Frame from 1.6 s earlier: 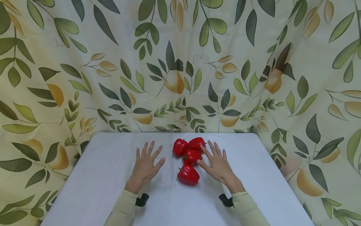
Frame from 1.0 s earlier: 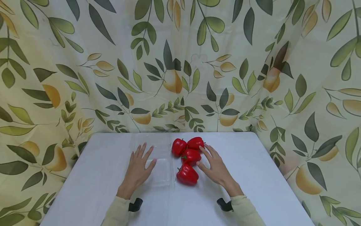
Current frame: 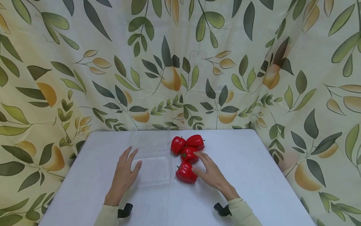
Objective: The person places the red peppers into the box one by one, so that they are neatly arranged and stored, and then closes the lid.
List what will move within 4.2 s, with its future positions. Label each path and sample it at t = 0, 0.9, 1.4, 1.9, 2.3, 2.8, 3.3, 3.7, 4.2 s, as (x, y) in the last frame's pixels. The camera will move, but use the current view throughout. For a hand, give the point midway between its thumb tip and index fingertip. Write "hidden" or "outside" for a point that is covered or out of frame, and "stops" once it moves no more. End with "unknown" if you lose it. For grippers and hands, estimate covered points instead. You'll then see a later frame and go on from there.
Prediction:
red bell pepper: (186, 173) (186, 173) (186, 173) (187, 172) (187, 172) (186, 172) (191, 170) (194, 167) (193, 162)
left hand: (145, 155) (135, 161) (134, 165) (134, 168) stops
right hand: (199, 161) (194, 167) (192, 169) (192, 170) (192, 171) (192, 171) (196, 170) (199, 166) (198, 162)

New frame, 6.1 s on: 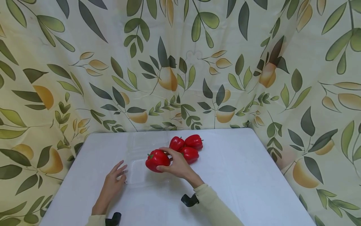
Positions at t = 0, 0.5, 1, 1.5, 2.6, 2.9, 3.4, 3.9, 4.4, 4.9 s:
red bell pepper: (158, 161) (153, 161) (148, 160) (145, 158) (139, 162) stops
right hand: (165, 158) (159, 158) (155, 158) (151, 156) (145, 159) (145, 159) (146, 160) (145, 155) (147, 151) (155, 150)

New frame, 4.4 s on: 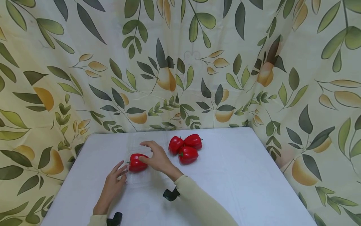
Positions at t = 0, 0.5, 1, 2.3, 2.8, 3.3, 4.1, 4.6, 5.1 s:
right hand: (146, 151) (155, 150) (168, 149) (191, 149) (196, 150) (198, 152) (195, 153) stops

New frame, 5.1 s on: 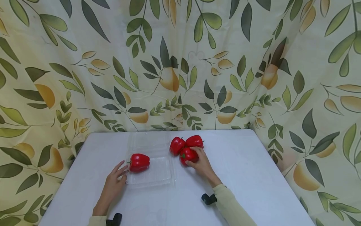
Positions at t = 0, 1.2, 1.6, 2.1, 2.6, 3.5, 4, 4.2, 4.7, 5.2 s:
red bell pepper: (189, 156) (190, 157) (191, 156) (190, 154) (186, 155) (177, 159) (171, 161) (169, 161) (166, 160) (160, 159)
right hand: (194, 155) (195, 155) (195, 154) (195, 152) (190, 153) (181, 156) (176, 158) (174, 159) (170, 158) (165, 157)

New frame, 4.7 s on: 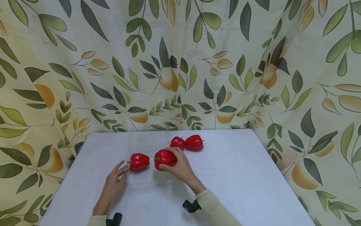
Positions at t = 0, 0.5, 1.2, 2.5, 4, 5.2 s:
right hand: (169, 157) (164, 156) (162, 156) (163, 153) (164, 157) (162, 153)

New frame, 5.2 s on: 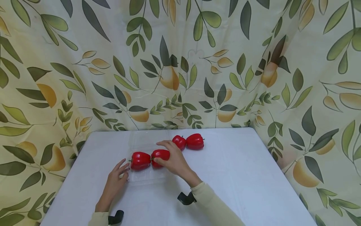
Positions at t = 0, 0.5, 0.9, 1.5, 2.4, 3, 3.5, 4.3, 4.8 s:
right hand: (162, 152) (167, 151) (176, 150) (186, 150) (200, 148) (208, 144) (208, 140) (208, 138) (206, 136)

